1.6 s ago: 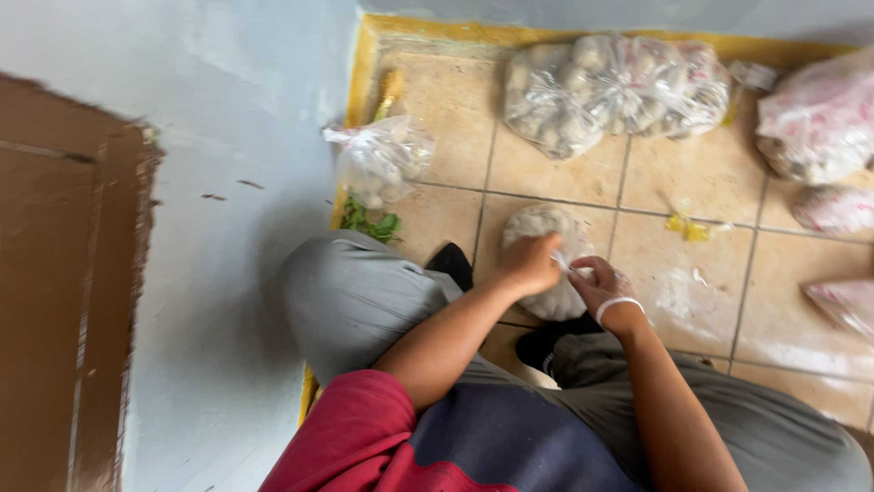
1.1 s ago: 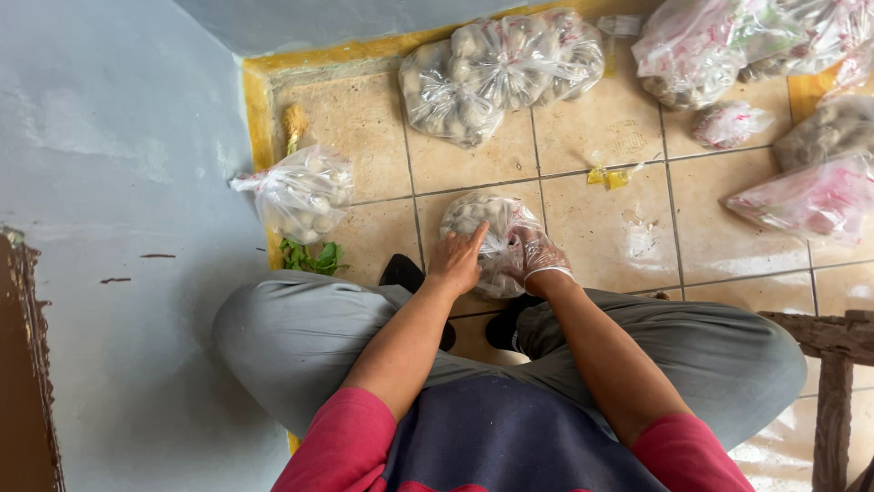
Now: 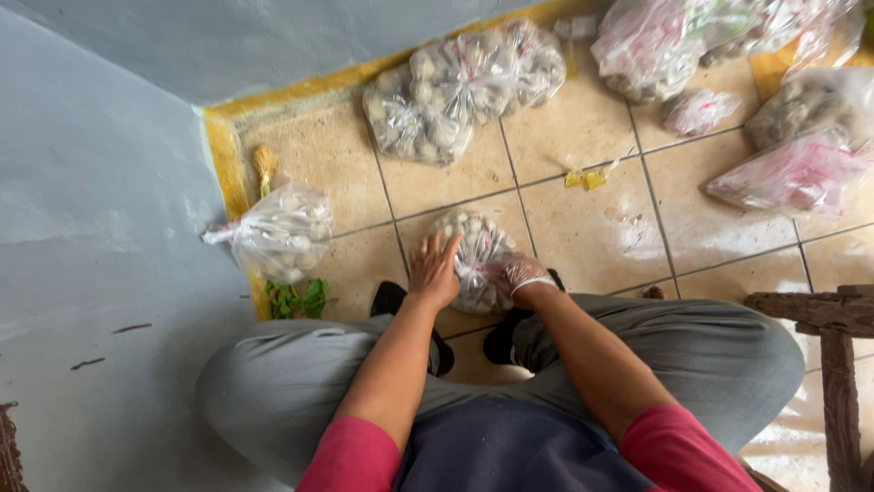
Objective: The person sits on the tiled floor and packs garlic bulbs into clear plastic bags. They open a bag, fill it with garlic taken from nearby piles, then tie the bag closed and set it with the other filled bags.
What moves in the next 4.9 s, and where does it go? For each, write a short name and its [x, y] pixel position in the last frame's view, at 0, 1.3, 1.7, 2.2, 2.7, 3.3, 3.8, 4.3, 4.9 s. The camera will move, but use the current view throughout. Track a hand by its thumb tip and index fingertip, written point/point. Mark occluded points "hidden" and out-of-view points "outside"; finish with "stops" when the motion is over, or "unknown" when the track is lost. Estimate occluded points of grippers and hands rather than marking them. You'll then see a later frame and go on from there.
clear plastic bag of small garlic bulbs: [472, 260] [473, 258] [465, 250] [467, 248] [473, 251] [490, 246] [478, 249] stops
left hand: [449, 277]/[463, 239] [467, 248]/[464, 245] [439, 252]/[442, 248] [411, 254]/[395, 248] [473, 228]/[468, 216] [467, 231]/[468, 213] [474, 266]/[454, 233] [453, 266]/[454, 243] [467, 282]/[469, 242]
right hand: [491, 281]/[477, 266] [490, 246]/[498, 244] [488, 248]/[491, 226] [507, 238]/[514, 237] [499, 260]/[492, 249] [467, 250]/[459, 248] [499, 248]/[517, 229] [505, 259]/[502, 236] [475, 276]/[477, 243]

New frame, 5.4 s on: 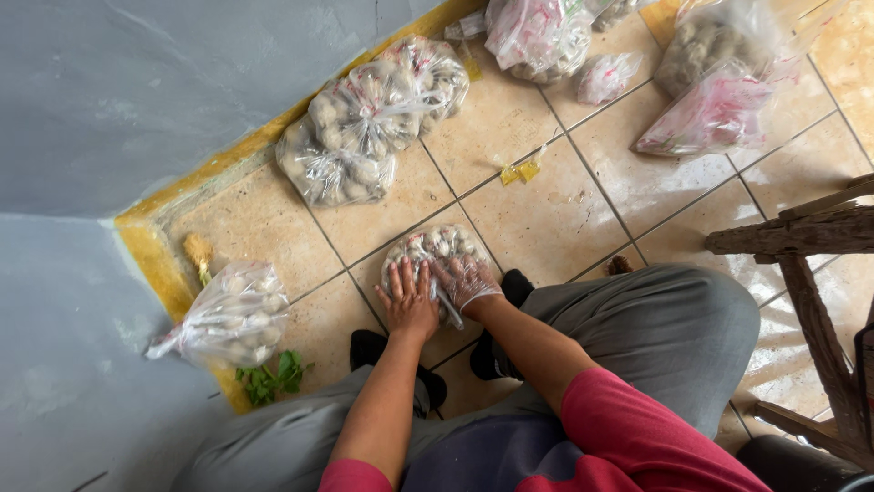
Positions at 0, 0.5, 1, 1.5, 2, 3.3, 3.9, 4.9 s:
left hand: [438, 302]/[423, 262] [427, 304]/[438, 287] [397, 250]/[407, 256] [365, 259]/[377, 259] [444, 256]/[416, 224] [416, 247]/[407, 227] [426, 267]/[429, 236] [420, 267]/[424, 249]
right hand: [440, 289]/[431, 258] [444, 271]/[441, 258] [442, 258]/[448, 255] [456, 245]/[464, 247] [430, 261]/[425, 265] [418, 264]/[417, 263] [432, 264]/[440, 259] [453, 227]/[456, 223]

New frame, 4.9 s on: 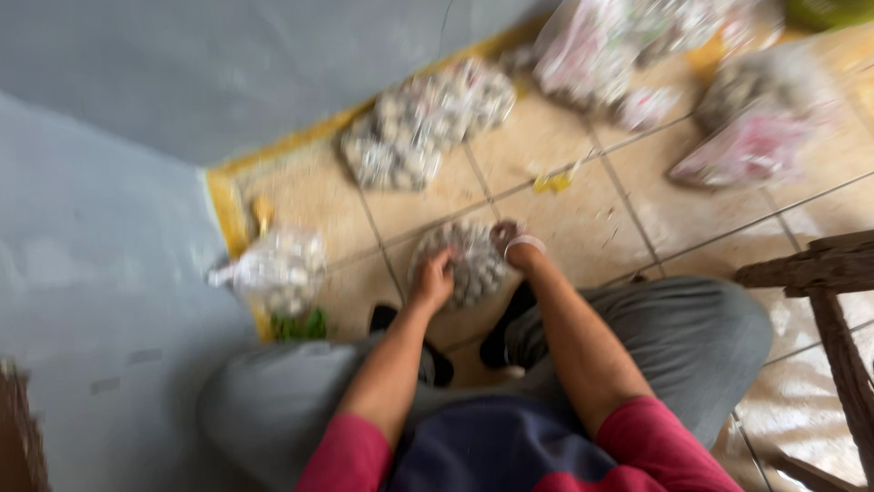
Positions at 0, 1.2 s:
left hand: [451, 262]/[457, 245] [476, 284]/[463, 254]
right hand: [487, 230]/[491, 228] [495, 253]/[490, 240]

